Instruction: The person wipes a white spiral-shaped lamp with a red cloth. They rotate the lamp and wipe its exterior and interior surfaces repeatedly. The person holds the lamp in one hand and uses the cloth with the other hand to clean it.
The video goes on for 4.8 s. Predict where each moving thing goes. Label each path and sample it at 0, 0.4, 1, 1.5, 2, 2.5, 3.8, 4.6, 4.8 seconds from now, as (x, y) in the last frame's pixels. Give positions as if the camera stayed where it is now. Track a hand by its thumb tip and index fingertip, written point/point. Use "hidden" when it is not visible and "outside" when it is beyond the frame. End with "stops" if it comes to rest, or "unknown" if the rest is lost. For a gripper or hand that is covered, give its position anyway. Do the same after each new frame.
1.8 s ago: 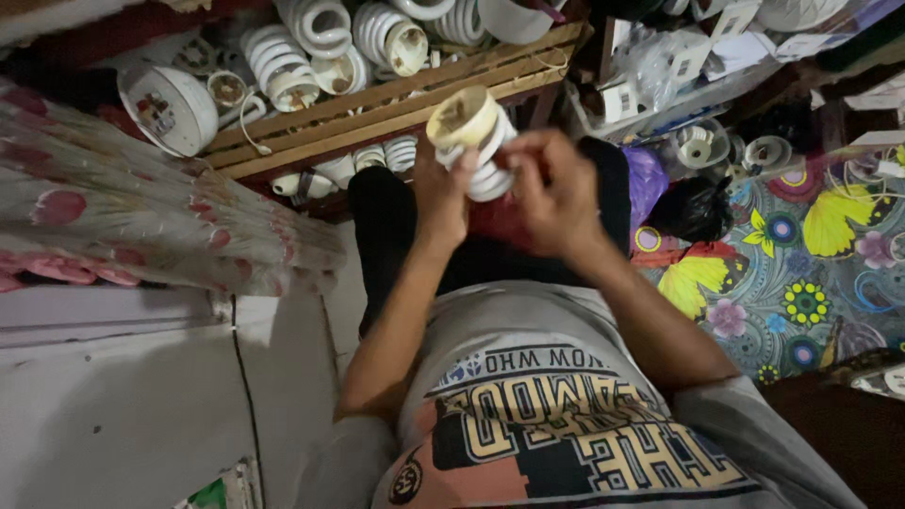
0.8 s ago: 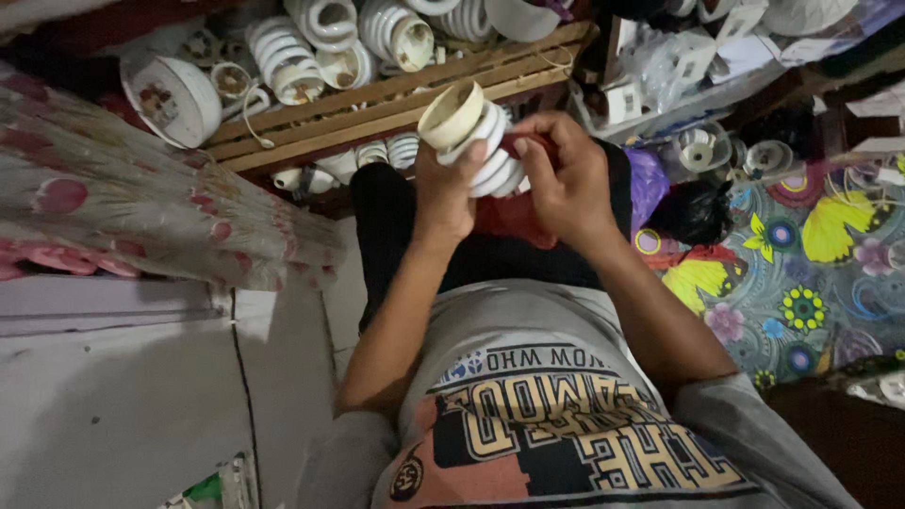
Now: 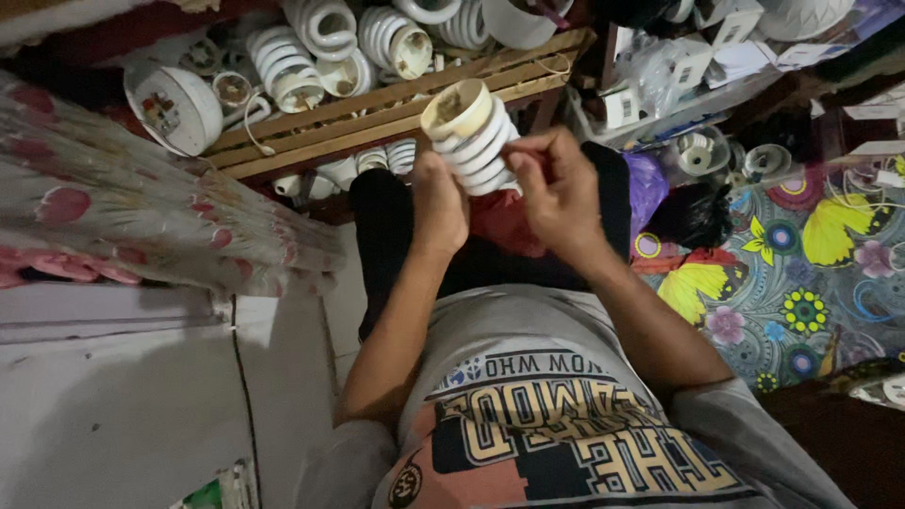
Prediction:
white spiral lamp with cream base: (472, 137) (458, 129) (467, 131) (457, 135) (455, 136) (454, 137) (466, 123) (455, 128) (465, 138)
red cloth: (503, 221) (485, 212) (507, 215) (504, 216) (480, 217) (484, 216) (491, 211) (494, 208) (503, 214)
left hand: (463, 146)/(456, 123) (499, 142)/(444, 112) (503, 147)/(454, 99) (471, 137)/(441, 105) (455, 124)/(436, 106) (450, 109)/(441, 103) (485, 103)/(462, 91) (438, 101)/(462, 109) (444, 106)/(472, 116)
right hand: (521, 155)/(516, 147) (492, 181)/(490, 174) (521, 152)/(518, 145) (519, 155)/(517, 149) (486, 194)/(485, 189) (494, 185)/(491, 178) (507, 167)/(507, 181) (494, 159)/(493, 168) (508, 159)/(506, 170)

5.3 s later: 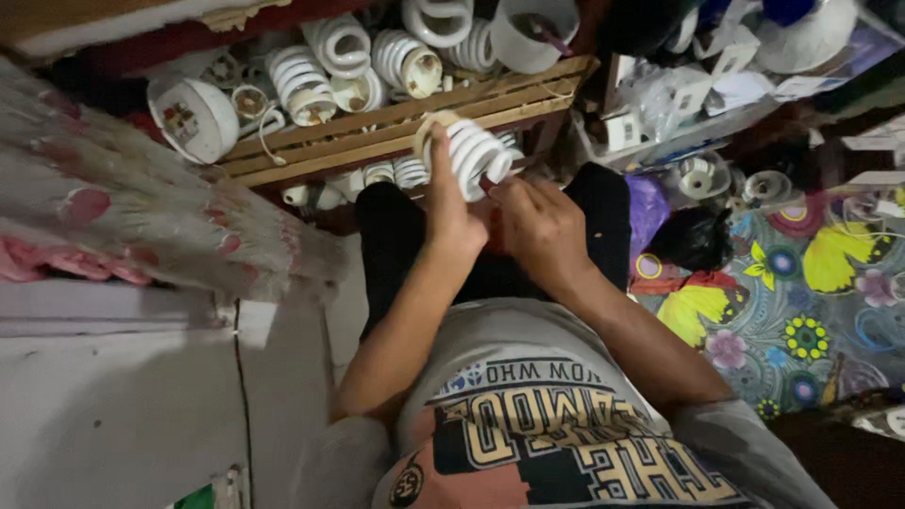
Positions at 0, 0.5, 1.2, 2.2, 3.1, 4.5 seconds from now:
red cloth: (495, 230) (498, 238) (499, 229) (510, 221) (508, 234) (514, 227)
left hand: (445, 128)/(475, 136) (432, 110)/(471, 118) (464, 122)/(457, 130) (507, 156)/(444, 114) (498, 164)/(463, 129) (516, 174)/(458, 143)
right hand: (501, 188)/(496, 198) (494, 198)/(492, 188) (493, 182)/(499, 179) (519, 133)/(514, 141) (523, 157)/(513, 157) (528, 166)/(522, 162)

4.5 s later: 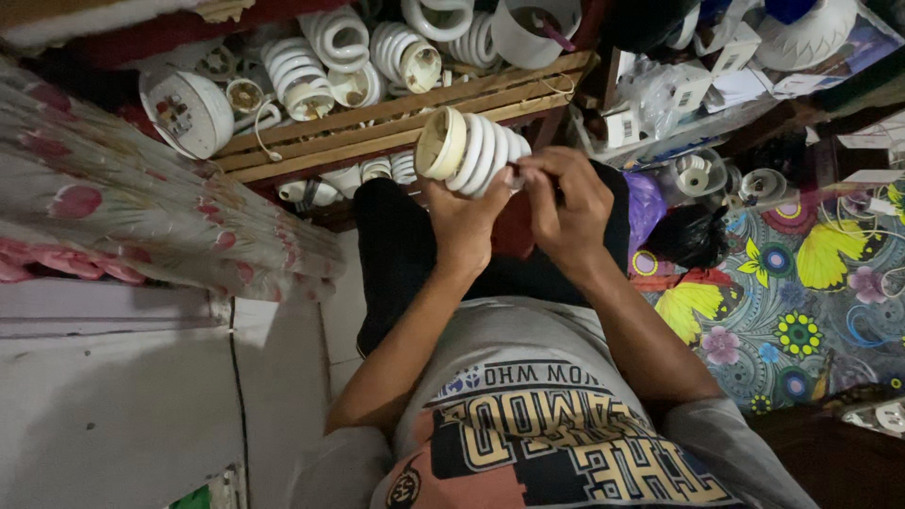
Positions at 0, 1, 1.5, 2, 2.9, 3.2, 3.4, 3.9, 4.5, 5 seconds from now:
white spiral lamp with cream base: (471, 153) (450, 138) (446, 135) (442, 144) (445, 137) (441, 140) (442, 149) (448, 156) (461, 159) (486, 174)
red cloth: (515, 226) (512, 226) (505, 227) (511, 227) (506, 240) (499, 223) (500, 228) (502, 227) (494, 236) (503, 235)
left hand: (516, 171)/(458, 140) (493, 165)/(428, 124) (487, 165)/(427, 121) (489, 179)/(428, 129) (477, 154)/(429, 122) (487, 166)/(422, 125) (484, 176)/(423, 136) (485, 181)/(412, 131) (482, 165)/(444, 128) (502, 176)/(465, 120)
right hand: (529, 164)/(524, 160) (523, 167)/(516, 161) (521, 179)/(516, 164) (542, 158)/(526, 152) (514, 180)/(513, 170) (513, 183)/(523, 151) (508, 175)/(514, 164) (517, 148)/(518, 143) (522, 150)/(517, 146) (527, 137)/(526, 134)

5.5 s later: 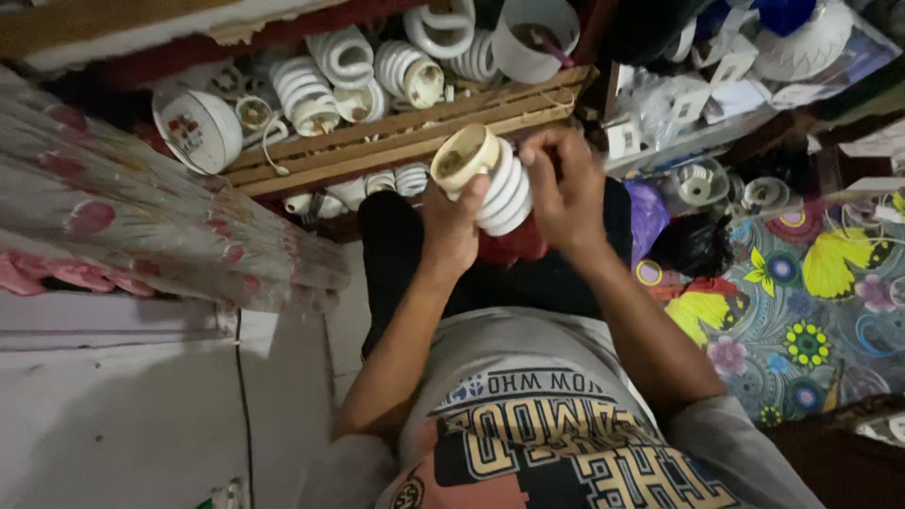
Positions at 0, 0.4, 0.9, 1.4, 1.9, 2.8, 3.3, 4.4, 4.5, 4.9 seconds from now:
white spiral lamp with cream base: (482, 178) (486, 179) (492, 182) (494, 192) (483, 187) (467, 173) (469, 159) (462, 163) stops
red cloth: (513, 245) (515, 243) (510, 243) (509, 253) (506, 253) (495, 238) (481, 232) (496, 241) (473, 234) (472, 238)
left hand: (492, 172)/(462, 138) (482, 164)/(468, 132) (491, 176)/(476, 140) (507, 193)/(481, 145) (503, 180)/(473, 143) (493, 169)/(443, 137) (483, 163)/(440, 137) (481, 159)/(434, 125) stops
right hand: (533, 146)/(531, 147) (533, 145)/(528, 145) (537, 151)/(534, 152) (533, 165)/(530, 169) (521, 166)/(523, 164) (516, 174)/(508, 179) (488, 203)/(491, 202) (513, 174)/(505, 175) (482, 202)/(480, 204) (485, 217)/(481, 211)

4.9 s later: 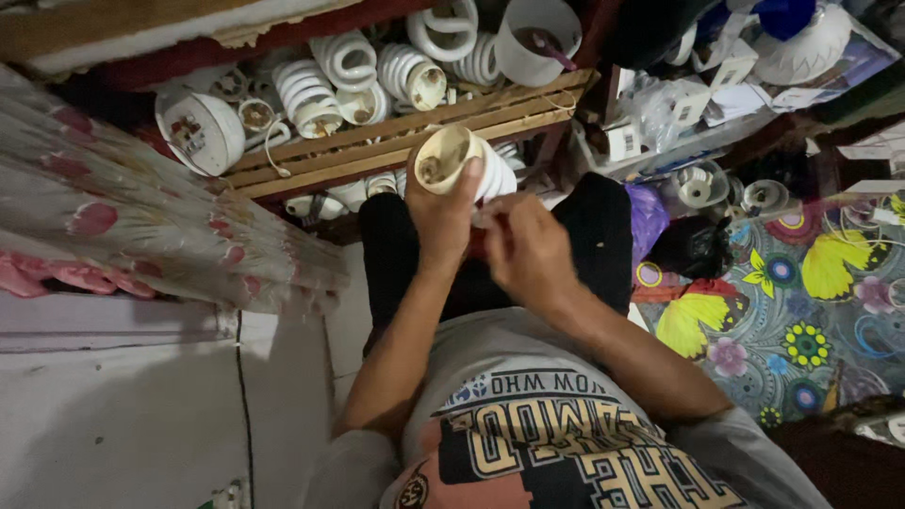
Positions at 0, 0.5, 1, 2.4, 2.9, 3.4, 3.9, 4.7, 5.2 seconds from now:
white spiral lamp with cream base: (464, 165) (470, 162) (477, 161) (465, 150) (466, 148) (457, 146) (463, 146) (472, 142) (463, 156)
red cloth: (478, 242) (488, 238) (502, 243) (490, 242) (477, 230) (492, 242) (502, 231) (505, 236) (497, 236)
left hand: (481, 163)/(436, 134) (493, 172)/(441, 133) (503, 165)/(454, 123) (482, 160)/(438, 123) (471, 143)/(448, 120) (474, 141)/(419, 122) (450, 147)/(451, 118) (458, 127)/(466, 107) (448, 122)/(471, 129)
right hand: (490, 221)/(487, 215) (502, 204)/(501, 205) (526, 184)/(521, 184) (526, 197)/(517, 196) (493, 222)/(491, 222) (493, 212)/(492, 209) (515, 195)/(515, 196) (527, 169)/(524, 175) (516, 184)/(513, 189)

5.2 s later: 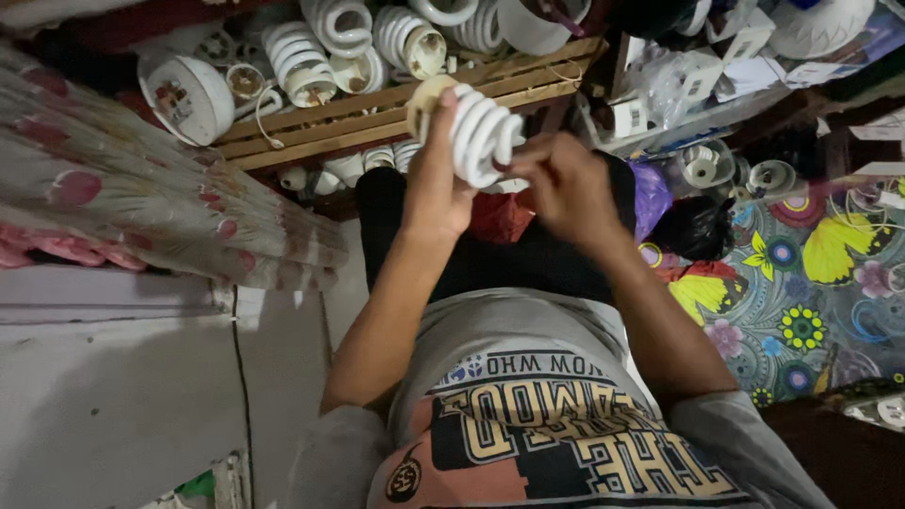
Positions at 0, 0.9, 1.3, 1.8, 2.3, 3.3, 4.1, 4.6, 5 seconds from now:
white spiral lamp with cream base: (467, 131) (468, 119) (465, 117) (465, 122) (473, 133) (499, 161) (505, 168) (487, 160) (490, 158)
red cloth: (501, 216) (495, 227) (491, 222) (497, 229) (512, 219) (520, 224) (528, 232) (503, 228) (505, 227)
left hand: (451, 95)/(475, 103) (458, 94)/(461, 83) (446, 87)/(465, 85) (473, 89)/(446, 83) (512, 126)/(432, 105) (524, 157)/(495, 115) (523, 167)/(492, 121) (494, 147)/(474, 115) (494, 147)/(477, 126)
right hand: (521, 163)/(518, 168) (512, 170)/(517, 169) (513, 186)/(499, 166) (494, 180)/(495, 175) (542, 117)/(536, 115) (542, 129)/(541, 125) (551, 131)/(549, 129) (518, 160)/(523, 158) (513, 164)/(511, 167)

